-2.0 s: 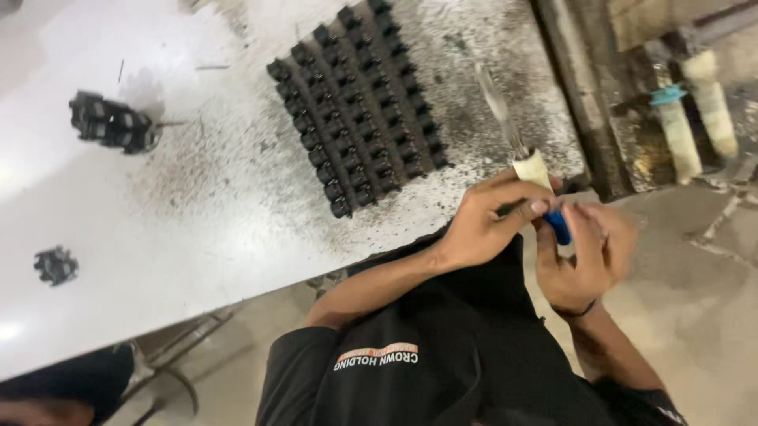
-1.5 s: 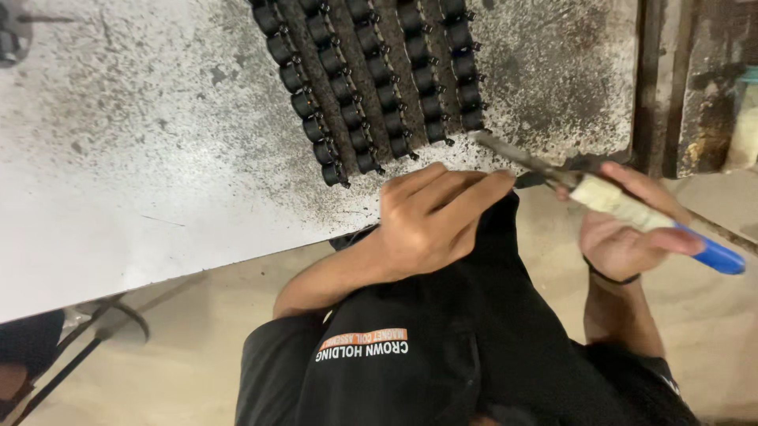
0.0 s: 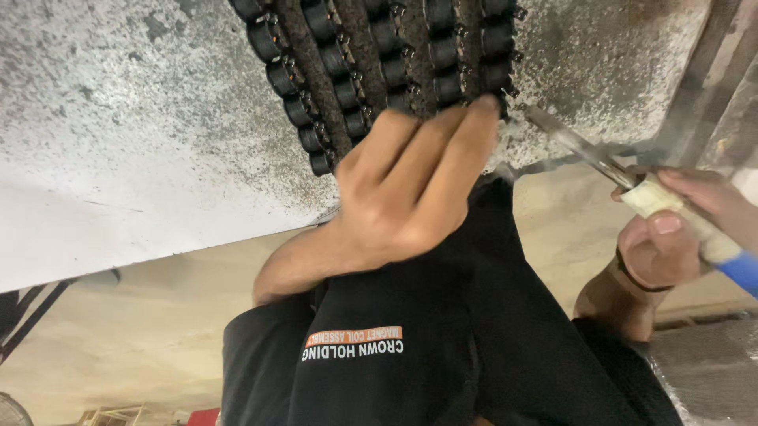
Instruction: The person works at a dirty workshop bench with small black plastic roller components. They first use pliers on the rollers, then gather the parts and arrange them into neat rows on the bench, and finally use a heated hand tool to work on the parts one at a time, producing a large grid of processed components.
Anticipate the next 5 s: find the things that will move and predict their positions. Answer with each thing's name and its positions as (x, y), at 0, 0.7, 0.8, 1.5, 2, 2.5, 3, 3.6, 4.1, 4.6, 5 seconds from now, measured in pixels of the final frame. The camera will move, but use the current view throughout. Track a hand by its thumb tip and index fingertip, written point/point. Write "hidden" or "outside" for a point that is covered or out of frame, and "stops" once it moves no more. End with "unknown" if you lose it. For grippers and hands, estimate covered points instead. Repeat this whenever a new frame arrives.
soldering iron with blue taped handle: (654, 201) (644, 212) (643, 210) (640, 203) (668, 179) (618, 195) (667, 151) (696, 128) (675, 115) (700, 86) (697, 74)
thin silver solder wire: hidden (499, 95) (505, 97) hidden hidden hidden (506, 20) hidden hidden hidden hidden
left hand: (457, 123)/(477, 104) (467, 125)/(481, 95) (470, 123)/(486, 95) (496, 117)/(505, 96) (476, 73)/(499, 44) (497, 91)/(507, 64) (467, 41)/(488, 1) (491, 9)/outside (477, 29)/(488, 1) outside outside
right hand: (675, 201)/(685, 171) (634, 228)/(653, 183) (638, 230)/(650, 184) (631, 232)/(660, 195) (684, 177)/(685, 143) (628, 217)/(653, 191) (680, 163)/(695, 130) (680, 120)/(681, 77) (686, 125)/(711, 85) (722, 97)/(749, 50) (710, 78)/(739, 35)

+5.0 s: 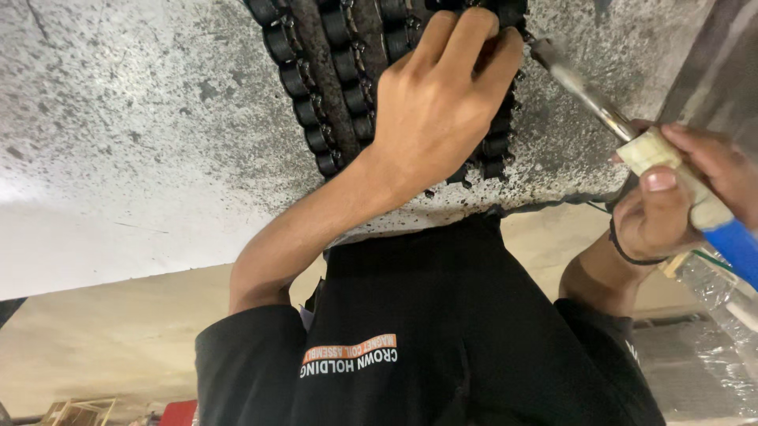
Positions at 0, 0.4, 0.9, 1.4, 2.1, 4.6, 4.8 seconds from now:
soldering iron with blue taped handle: (651, 156) (675, 153) (667, 114) (699, 86) (693, 71) outside outside
left hand: (485, 56)/(501, 38) (454, 99)/(487, 69) (481, 17)/outside outside outside unknown
right hand: (660, 164)/(684, 130) (673, 168)/(698, 125) (671, 124)/(705, 83) (716, 90)/(737, 44) (690, 95)/(727, 52) (670, 8)/outside (712, 11)/outside

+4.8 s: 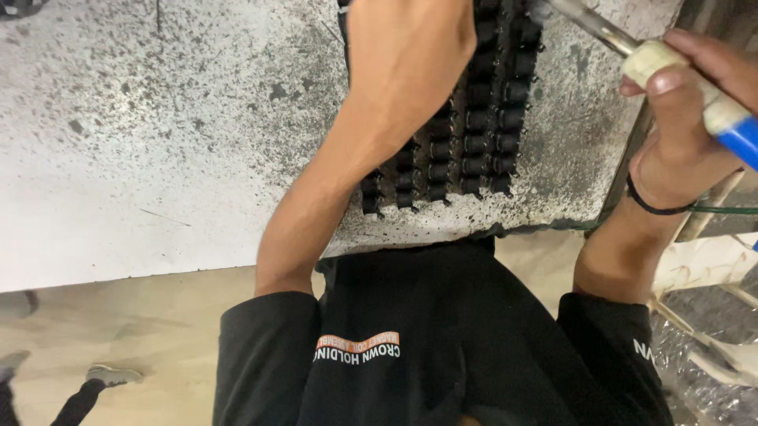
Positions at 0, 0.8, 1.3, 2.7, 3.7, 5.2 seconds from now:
soldering iron with blue taped handle: (657, 67) (616, 88) (604, 137) (593, 156) (583, 180) (555, 214)
thin silver solder wire: hidden hidden (494, 47) (493, 79) (494, 102) hidden
left hand: (458, 7)/(456, 7) (473, 33)/outside (455, 68)/(477, 44) (459, 92)/(479, 71) (461, 121)/(479, 101) (467, 145)/(486, 122)
right hand: (654, 79)/(674, 44) (617, 105)/(648, 75) (607, 145)/(631, 118) (596, 165)/(610, 135) (579, 188)/(595, 162) (557, 224)/(577, 197)

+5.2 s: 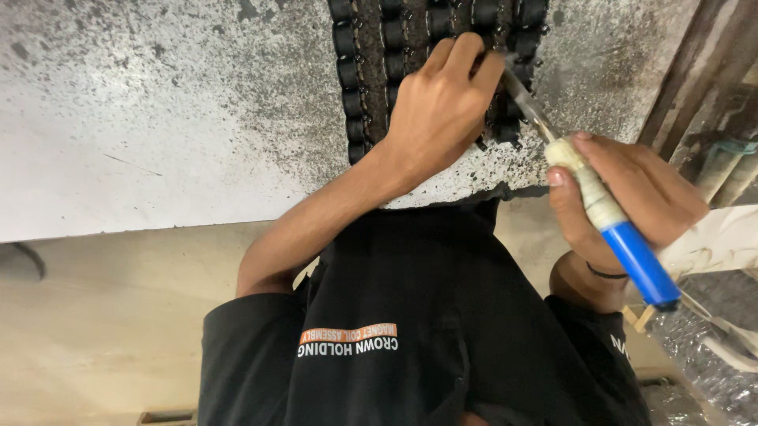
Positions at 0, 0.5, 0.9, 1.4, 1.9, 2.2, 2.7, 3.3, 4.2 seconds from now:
soldering iron with blue taped handle: (571, 163) (589, 191) (560, 190) (576, 215) (557, 213) (572, 228) (561, 239) (586, 233) (530, 243)
thin silver solder wire: hidden (481, 98) (480, 110) (478, 124) (473, 132) (470, 139) (480, 148) (426, 136) hidden
left hand: (472, 86)/(495, 54) (444, 118)/(470, 84) (470, 114)/(486, 92) (447, 140)/(465, 114) (467, 140)/(481, 115) (423, 149)/(451, 124) (456, 166)/(467, 145) (394, 148)/(414, 133) (419, 169)/(438, 145)
right hand: (573, 175)/(599, 144) (593, 195)/(604, 167) (557, 201)/(578, 174) (580, 226)/(590, 195) (557, 223)/(580, 198) (578, 235)/(593, 204) (557, 241)/(579, 215) (582, 237)/(595, 213) (532, 249)/(550, 224)

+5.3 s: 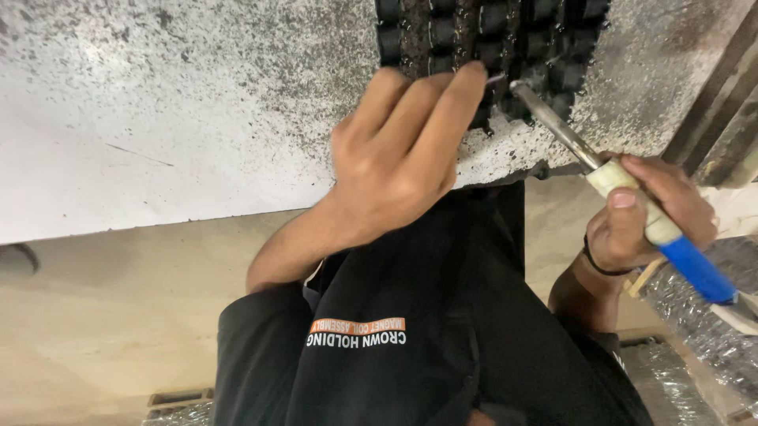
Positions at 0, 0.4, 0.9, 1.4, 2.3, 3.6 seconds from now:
soldering iron with blue taped handle: (615, 182) (602, 175) (630, 156) (599, 152) (621, 114) (689, 104)
thin silver solder wire: (495, 78) (502, 64) (511, 42) hidden hidden (488, 16)
left hand: (448, 109)/(477, 67) (472, 101)/(486, 77) (443, 80)/(483, 33) (477, 71)/(491, 44) (482, 36)/(499, 5) (441, 53)/(463, 28)
right hand: (625, 193)/(645, 165) (599, 182)/(621, 151) (643, 163)/(687, 142) (584, 164)/(614, 135) (613, 121)/(648, 89) (698, 102)/(709, 73)

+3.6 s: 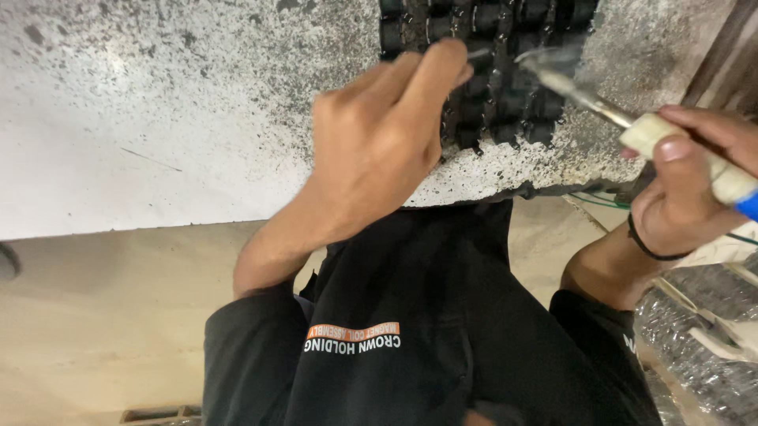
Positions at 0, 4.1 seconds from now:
soldering iron with blue taped handle: (654, 137) outside
right hand: (661, 135)/(670, 111) outside

